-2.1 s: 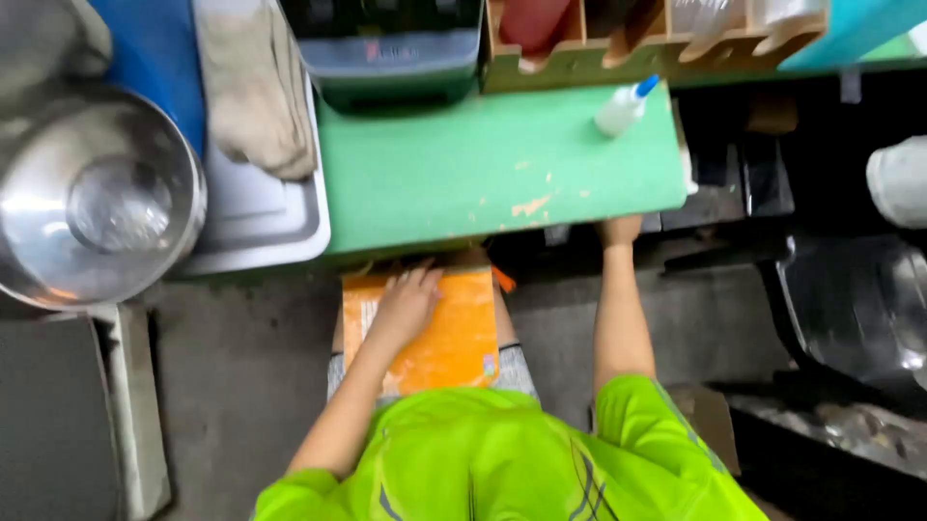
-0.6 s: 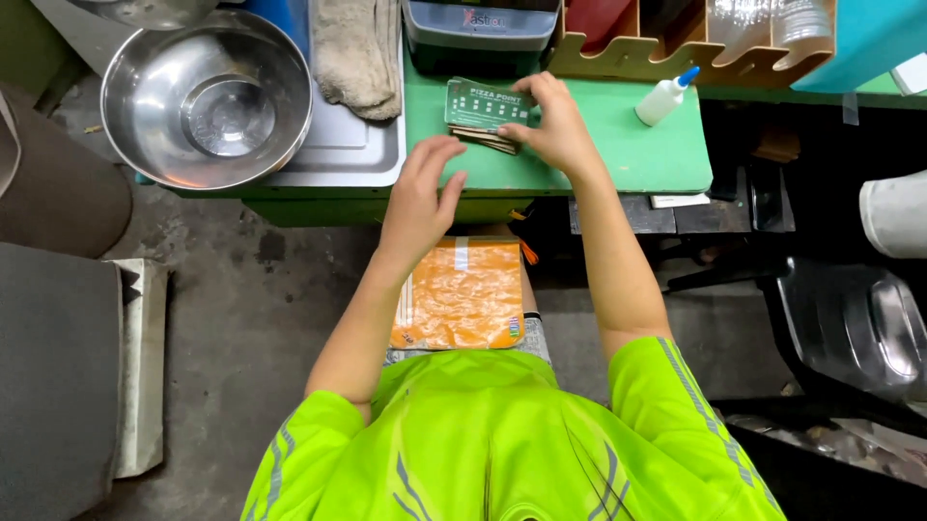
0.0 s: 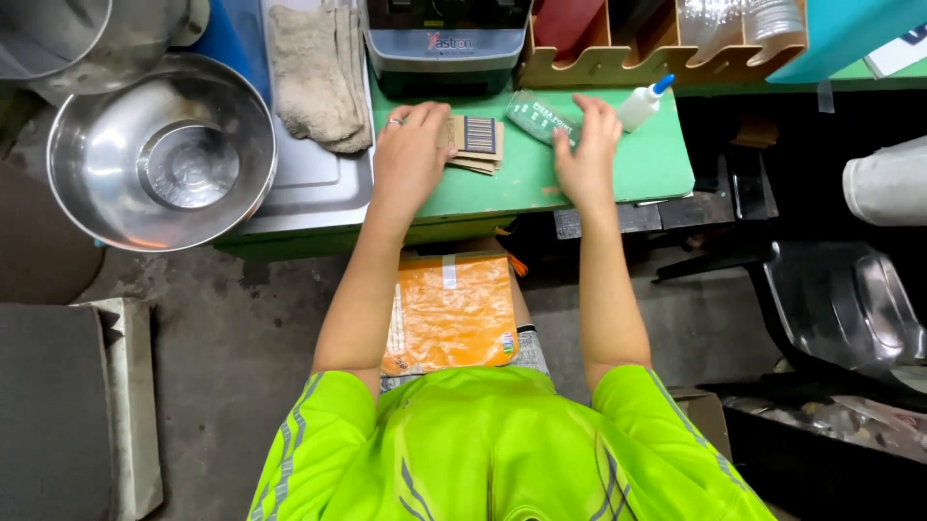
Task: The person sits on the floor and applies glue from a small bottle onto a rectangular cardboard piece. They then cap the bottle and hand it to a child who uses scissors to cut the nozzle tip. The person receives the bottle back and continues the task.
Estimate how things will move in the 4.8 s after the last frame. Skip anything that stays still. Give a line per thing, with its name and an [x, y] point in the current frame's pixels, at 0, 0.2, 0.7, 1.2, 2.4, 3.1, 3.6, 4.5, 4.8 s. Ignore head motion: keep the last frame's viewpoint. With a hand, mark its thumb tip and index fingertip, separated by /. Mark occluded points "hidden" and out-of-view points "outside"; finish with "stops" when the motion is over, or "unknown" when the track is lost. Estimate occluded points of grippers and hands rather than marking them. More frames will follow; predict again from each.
white glue bottle with blue nozzle: [640, 106] [640, 106] [640, 106] [640, 106] [541, 213] [510, 229] [503, 264] [517, 256] [515, 273]
green printed cards: [543, 119] [538, 116] [539, 118] [541, 131] [563, 225] stops
rectangular brown cardboard piece: [472, 136] [473, 134] [446, 109] [445, 122] [540, 145] [505, 165] [529, 193] [521, 197] [533, 205]
left hand: [451, 151]/[446, 111] [451, 155]/[445, 117] [420, 120]/[448, 114] [436, 143]/[452, 119] [529, 199]/[549, 169] [501, 216]/[521, 203] [496, 221]/[512, 222] [516, 234]/[520, 218] [507, 238]/[517, 233]
right hand: [557, 127]/[573, 97] [546, 132]/[549, 105] [534, 132]/[555, 101] [555, 120]/[558, 116] [538, 225]/[517, 201] [497, 242]/[493, 223] [507, 264]/[481, 265] [502, 267]/[508, 249] [508, 287]/[499, 264]

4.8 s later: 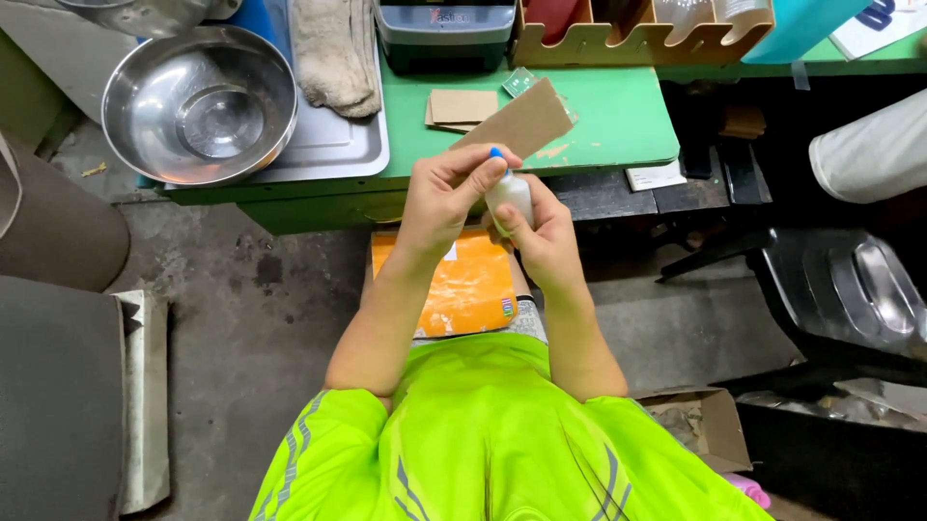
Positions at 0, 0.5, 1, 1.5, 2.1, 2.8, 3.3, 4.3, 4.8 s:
white glue bottle with blue nozzle: [507, 194] [532, 191] [600, 167] [707, 139] [519, 117] [518, 116] [518, 128] [560, 116] [525, 180]
rectangular brown cardboard piece: [520, 123] [522, 124] [501, 165] [503, 171] [489, 171] [486, 167] [485, 169] [499, 177] [510, 118]
left hand: [497, 155]/[507, 153] [522, 173]/[522, 145] [486, 177]/[480, 140] [458, 168]/[483, 154] [449, 163]/[476, 139] [439, 159]/[470, 134] [437, 163]/[467, 137] [462, 183]/[477, 175] [496, 169]/[501, 142]
right hand: [500, 206]/[493, 189] [516, 197]/[517, 178] [591, 170]/[611, 151] [733, 158]/[839, 108] [505, 126]/[523, 74] [505, 118]/[522, 88] [504, 132]/[523, 102] [562, 117]/[587, 60] [548, 177]/[547, 170]

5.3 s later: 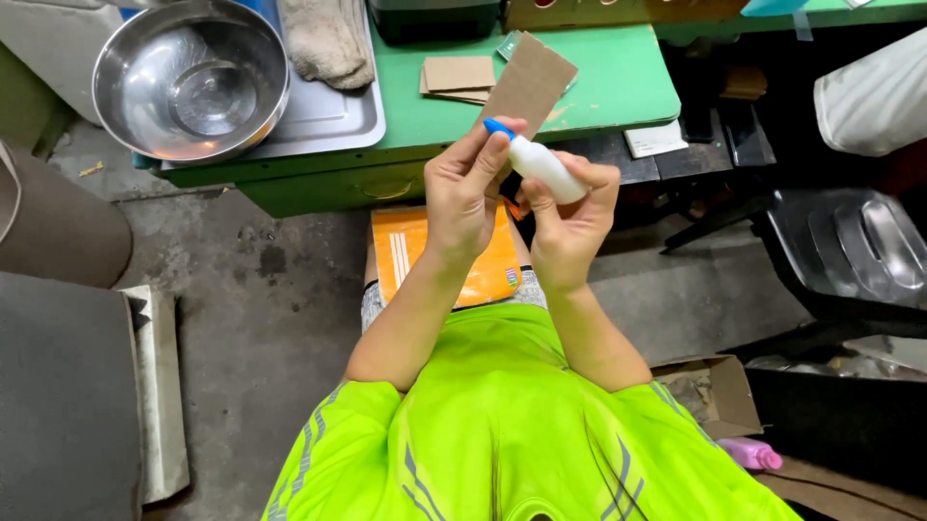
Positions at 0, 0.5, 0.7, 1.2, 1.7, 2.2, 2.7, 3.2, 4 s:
white glue bottle with blue nozzle: [540, 164] [548, 174] [548, 174] [595, 143] [580, 106] [575, 98] [581, 90] [594, 88] [559, 172]
rectangular brown cardboard piece: [527, 87] [536, 90] [538, 90] [520, 122] [522, 142] [514, 144] [515, 146] [506, 145] [564, 81]
left hand: [507, 138]/[519, 120] [511, 136]/[525, 125] [510, 138]/[524, 124] [510, 149]/[463, 83] [510, 163]/[511, 124] [499, 167]/[500, 124] [497, 170]/[497, 127] [490, 172]/[488, 123] [540, 122]/[553, 118]
right hand: [531, 178]/[565, 165] [546, 184]/[550, 189] [548, 187]/[538, 196] [580, 151]/[602, 132] [555, 114]/[593, 89] [550, 100]/[593, 86] [560, 94]/[599, 76] [614, 75]/[601, 61] [550, 190]/[574, 164]

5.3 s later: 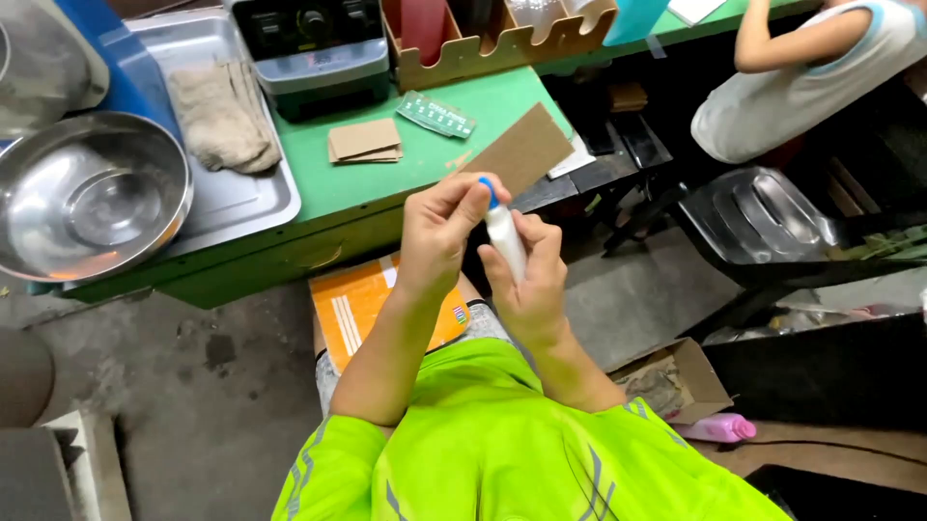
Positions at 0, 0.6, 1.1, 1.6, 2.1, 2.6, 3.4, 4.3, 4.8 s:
white glue bottle with blue nozzle: [503, 236] [503, 258] [496, 264] [487, 269] [481, 255] [471, 237] [484, 256] [499, 259] [488, 250]
rectangular brown cardboard piece: [519, 152] [540, 180] [524, 193] [509, 193] [494, 189] [480, 176] [491, 193] [495, 185] [506, 182]
left hand: [492, 185]/[507, 194] [491, 204]/[512, 223] [480, 219]/[499, 234] [475, 235]/[489, 228] [465, 228]/[482, 225] [458, 214]/[472, 211] [482, 240]/[487, 235] [479, 236]/[492, 227] [472, 215]/[489, 210]
right hand: [487, 251]/[520, 218] [527, 252]/[511, 249] [519, 242]/[472, 250] [506, 269]/[487, 243] [475, 272]/[485, 246] [467, 231]/[476, 227] [518, 236]/[467, 244] [483, 247]/[527, 258] [495, 261]/[468, 260]

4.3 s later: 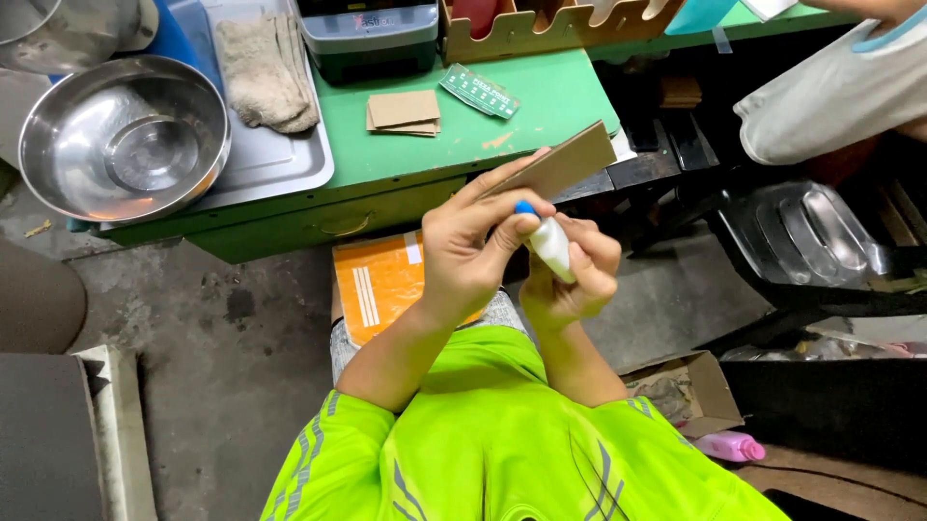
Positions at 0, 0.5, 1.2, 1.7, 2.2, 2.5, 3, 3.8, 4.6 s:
white glue bottle with blue nozzle: [549, 243] [537, 233] [528, 225] [524, 230] [537, 226] [543, 234] [539, 237] [571, 172] [518, 205]
rectangular brown cardboard piece: [559, 164] [567, 162] [539, 144] [545, 145] [546, 166] [547, 179] [534, 184] [393, 94] [414, 106]
left hand: [535, 217]/[548, 209] [527, 194]/[544, 191] [506, 184]/[519, 179] [507, 186]/[523, 181] [542, 222]/[543, 209] [552, 232]/[551, 215] [542, 234]/[546, 220] [391, 114]/[371, 76] [517, 138]/[542, 166]
right hand: [530, 229]/[577, 246] [541, 245]/[511, 241] [506, 238]/[525, 211] [535, 245]/[518, 226] [515, 233]/[535, 215] [523, 236]/[534, 222] [524, 239]/[530, 233] [559, 189]/[570, 181] [525, 203]/[491, 220]

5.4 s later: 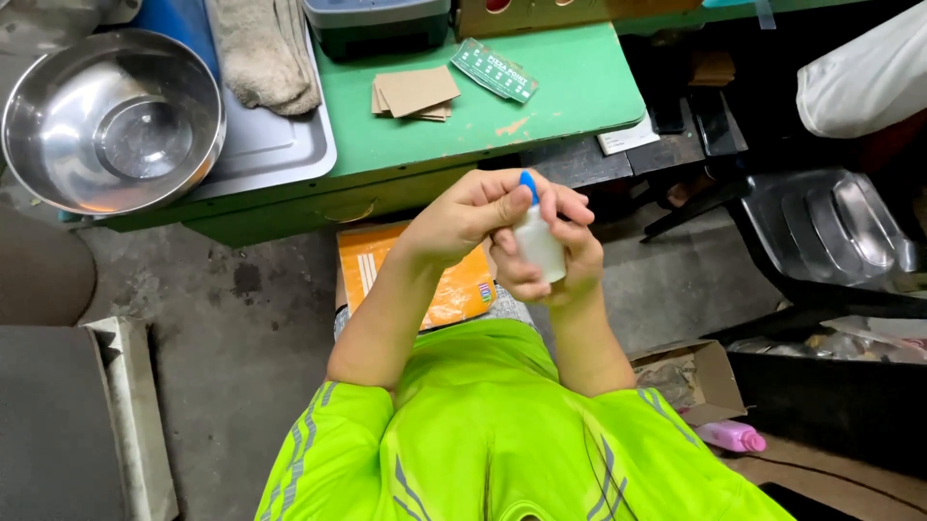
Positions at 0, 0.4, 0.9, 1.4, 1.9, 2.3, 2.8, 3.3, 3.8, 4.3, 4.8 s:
white glue bottle with blue nozzle: [537, 239] [530, 228] [530, 244] [529, 232] [539, 249] [531, 236] [532, 233] [525, 217] [526, 225] [539, 247] [525, 267]
left hand: [531, 194]/[547, 225] [529, 194]/[540, 220] [523, 180]/[532, 213] [521, 179]/[531, 210] [526, 189]/[535, 221] [523, 185]/[531, 215] [542, 210]/[578, 205] [531, 218]/[528, 203] [516, 214]/[530, 202] [531, 246]/[526, 228] [548, 285]/[542, 303]
right hand: [555, 221]/[513, 237] [508, 241]/[507, 225] [568, 238]/[505, 253] [508, 242]/[505, 242] [589, 230]/[504, 242] [513, 248]/[522, 229] [561, 204]/[530, 206] [545, 215]/[550, 234] [556, 217]/[555, 226] [550, 244]/[560, 241] [558, 264]/[564, 245]

